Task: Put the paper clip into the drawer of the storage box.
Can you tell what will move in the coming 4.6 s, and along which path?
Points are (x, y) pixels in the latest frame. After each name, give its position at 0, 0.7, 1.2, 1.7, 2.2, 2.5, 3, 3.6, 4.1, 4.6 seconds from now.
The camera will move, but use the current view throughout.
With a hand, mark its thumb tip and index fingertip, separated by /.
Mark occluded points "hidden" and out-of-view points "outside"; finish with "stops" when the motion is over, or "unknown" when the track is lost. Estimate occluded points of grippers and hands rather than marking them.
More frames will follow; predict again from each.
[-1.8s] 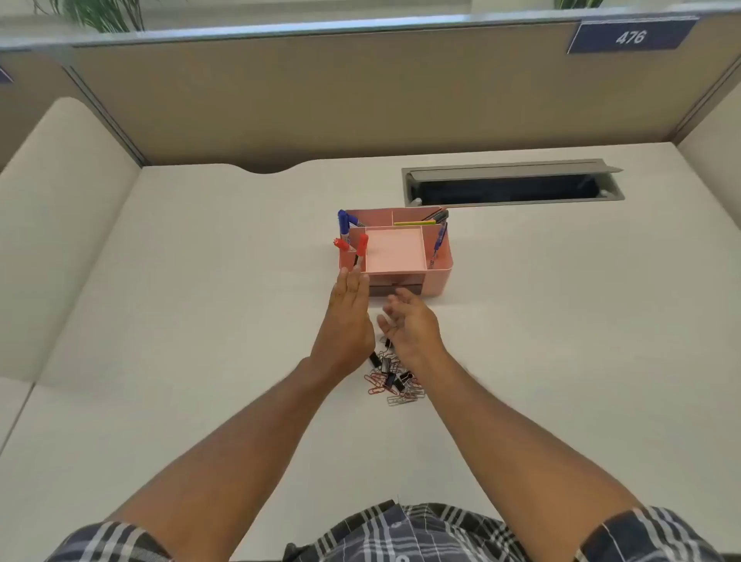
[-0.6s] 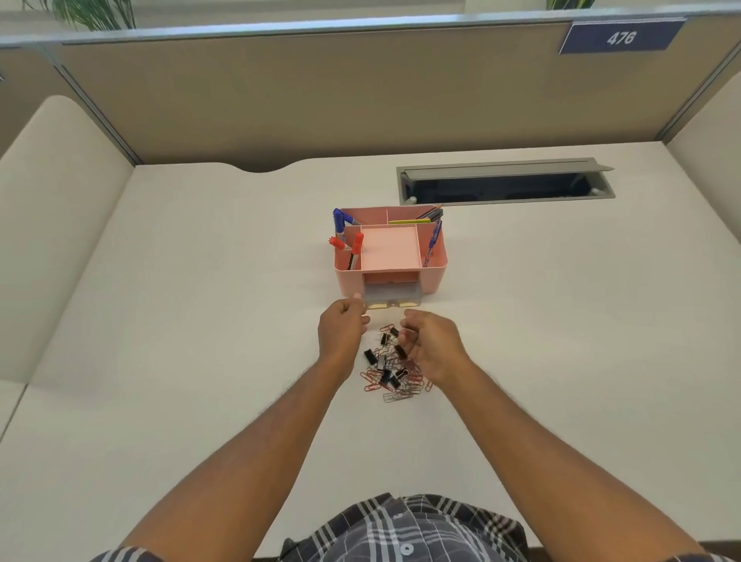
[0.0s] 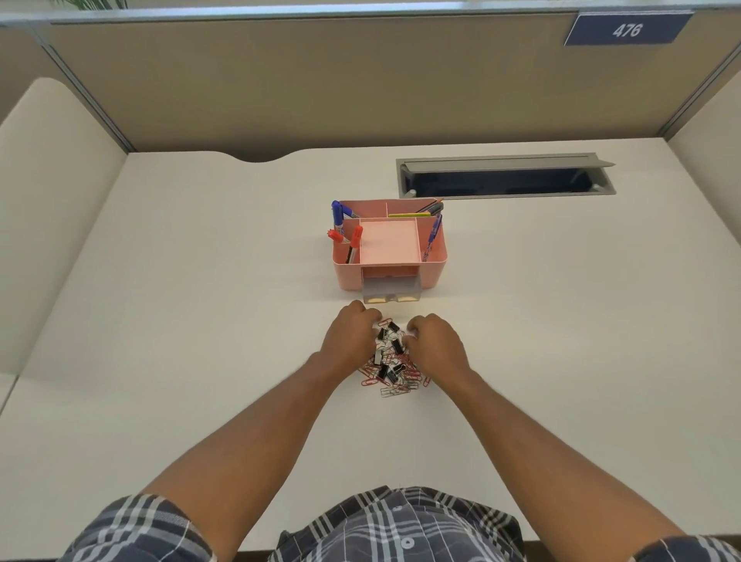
red paper clip: hidden (386, 324) (386, 324) (386, 324) (386, 324) (387, 322) (385, 327) (387, 282) hidden hidden
silver paper clip: hidden hidden (380, 333) (382, 282) (383, 289) (383, 289) (383, 289) hidden hidden hidden
left hand: (372, 328)/(377, 313) (373, 334)/(375, 327) (373, 335)/(376, 340) (372, 288)/(378, 287) (373, 323)/(378, 323) (386, 318)/(381, 323) (378, 329)/(380, 333) (378, 285)/(382, 288) (374, 332)/(377, 329) (371, 341)/(373, 334)
right hand: (408, 335)/(411, 327) (415, 337)/(417, 338) (417, 341)/(414, 345) (412, 280)/(404, 283) (432, 315)/(429, 323) (419, 352)/(431, 362) (422, 349)/(416, 349) (415, 281)/(404, 280) (419, 334)/(420, 342) (409, 342)/(409, 347)

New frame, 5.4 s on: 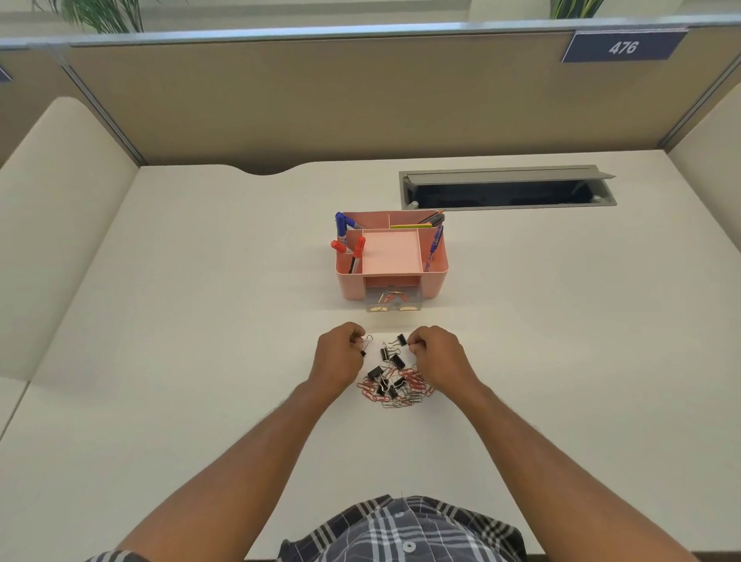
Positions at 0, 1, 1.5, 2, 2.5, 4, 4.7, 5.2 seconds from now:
small black binder clip: hidden hidden (396, 352) (384, 348) (394, 348) hidden (392, 339) (380, 338)
left hand: (351, 342)/(360, 336) (386, 361)/(387, 351) (379, 362)/(383, 365) (367, 371)/(374, 365) (366, 358)/(375, 358) (380, 359)/(390, 342) (384, 334)/(391, 336) (372, 331)/(378, 333)
right hand: (418, 344)/(410, 345) (420, 352)/(416, 359) (416, 362)/(409, 364) (400, 352)/(384, 335) (409, 345)/(405, 353) (419, 366)/(393, 349) (404, 340)/(397, 340) (416, 339)/(411, 335)

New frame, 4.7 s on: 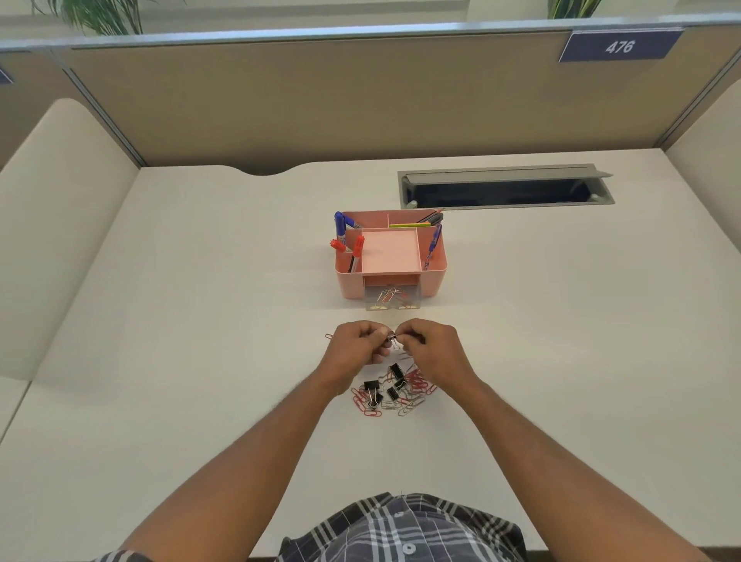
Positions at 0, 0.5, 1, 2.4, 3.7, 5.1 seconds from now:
red paper clip: (329, 336) (329, 336) (329, 336) (382, 293) hidden hidden
small black binder clip: (391, 337) (379, 336) (378, 346) stops
left hand: (383, 332)/(390, 335) (372, 330)/(377, 331) (371, 332)/(377, 330) (371, 294)/(378, 290) (387, 375)/(382, 376) (380, 369)/(378, 376)
right hand: (403, 338)/(396, 338) (415, 337)/(410, 333) (414, 296)/(406, 293) (416, 353)/(409, 353) (418, 327)/(407, 323) (415, 369)/(396, 363)

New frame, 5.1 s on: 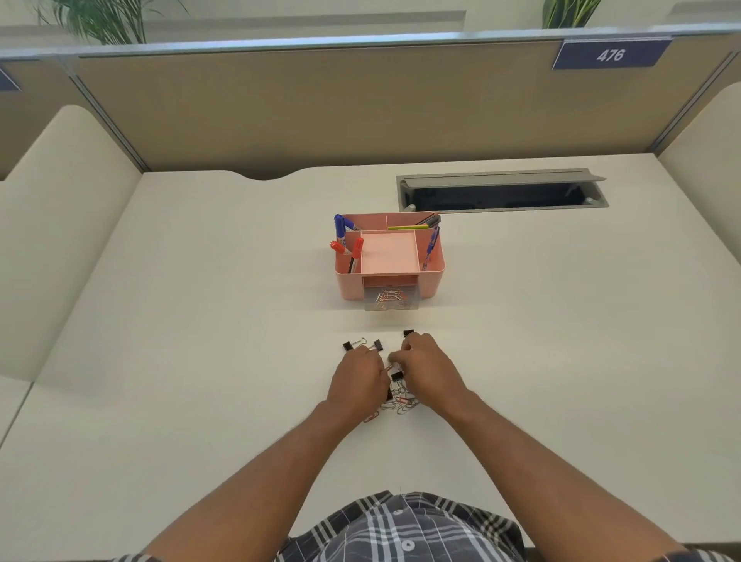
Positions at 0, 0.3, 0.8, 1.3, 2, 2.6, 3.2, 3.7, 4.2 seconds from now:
black binder clip: (396, 365) (408, 360) (431, 350) stops
left hand: (379, 368)/(377, 376) (375, 367)/(374, 374) (377, 293)/(378, 299) (410, 376)/(407, 363) (393, 359)/(397, 365) (381, 285)/(385, 288) (404, 380)/(400, 368) (396, 373)/(397, 374) (385, 361)/(388, 367)
right hand: (414, 368)/(395, 362) (412, 362)/(411, 364) (408, 288)/(398, 289) (429, 374)/(430, 366) (425, 360)/(420, 365) (410, 284)/(399, 282) (427, 378)/(426, 368) (428, 376)/(422, 379) (444, 385)/(430, 379)

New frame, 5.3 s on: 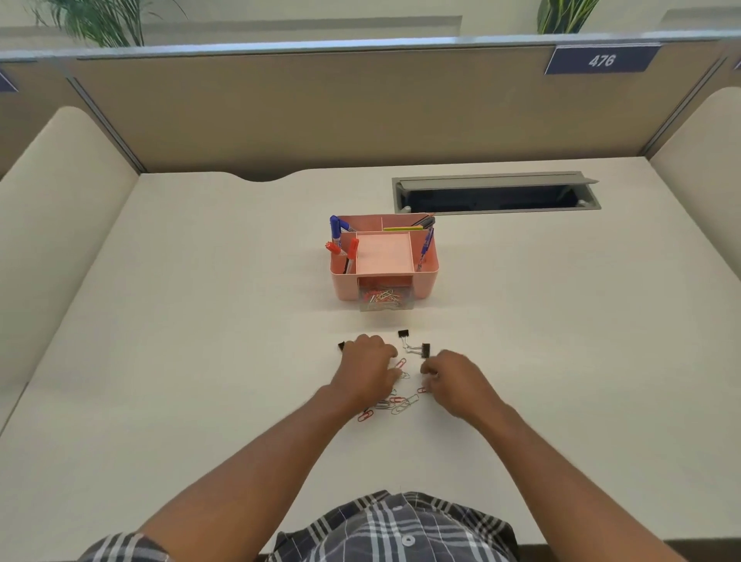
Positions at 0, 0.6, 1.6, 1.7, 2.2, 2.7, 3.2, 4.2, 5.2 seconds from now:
small black binder clip: (380, 395) (380, 395) (380, 395) (380, 395) (380, 395) (380, 395) (378, 390) hidden (419, 384)
small black binder clip: (377, 380) (377, 380) (377, 380) (377, 380) (371, 382) (362, 371) hidden hidden (349, 364)
left hand: (399, 366)/(393, 354) (390, 368)/(387, 369) (375, 291)/(381, 294) (374, 289)/(381, 291) (372, 387)/(375, 372) (357, 374)/(363, 373) (365, 371)/(371, 359) (373, 373)/(371, 372) (355, 310)/(361, 311)
right hand: (427, 379)/(423, 371) (423, 370)/(416, 373) (400, 286)/(398, 289) (399, 284)/(397, 285) (402, 376)/(393, 373) (404, 365)/(396, 367) (393, 373)/(387, 373) (404, 380)/(400, 377) (399, 313)/(394, 320)

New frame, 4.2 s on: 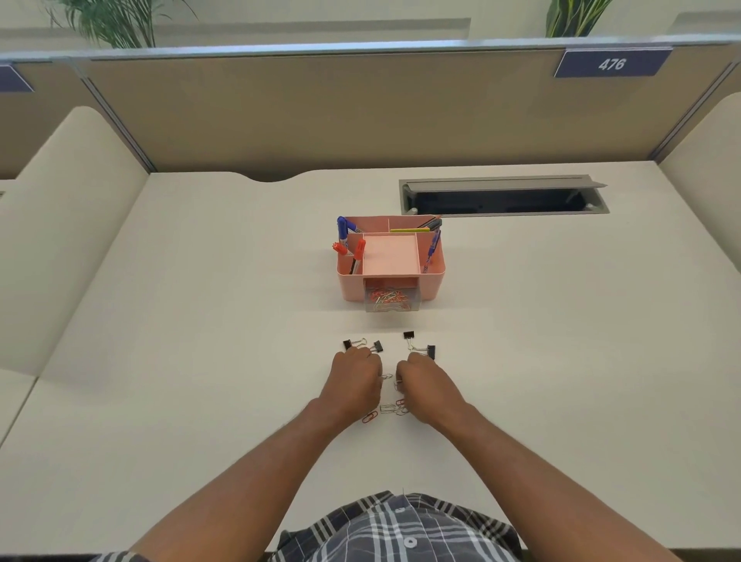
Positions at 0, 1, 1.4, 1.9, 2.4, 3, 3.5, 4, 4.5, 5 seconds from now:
black binder clip: (360, 387) (360, 387) (360, 387) (360, 387) (373, 366) stops
black binder clip: (370, 409) (370, 409) (370, 409) (370, 409) (370, 409) (370, 409) (370, 409) (370, 409) (377, 403) (393, 374)
left hand: (378, 373)/(376, 373) (361, 310)/(367, 311) (343, 405)/(347, 385) (354, 388)/(368, 377) (358, 364)/(362, 348) (355, 392)/(356, 393) (369, 315)/(372, 319) (365, 338)/(371, 336) (349, 389)/(361, 382) (361, 382)/(367, 365)
right hand: (409, 381)/(404, 379) (405, 315)/(399, 321) (412, 380)/(408, 378) (414, 375)/(409, 379) (393, 377)/(388, 379) (390, 381)/(394, 382) (412, 304)/(403, 308) (396, 336)/(392, 337) (374, 403)/(378, 393) (398, 378)/(390, 366)

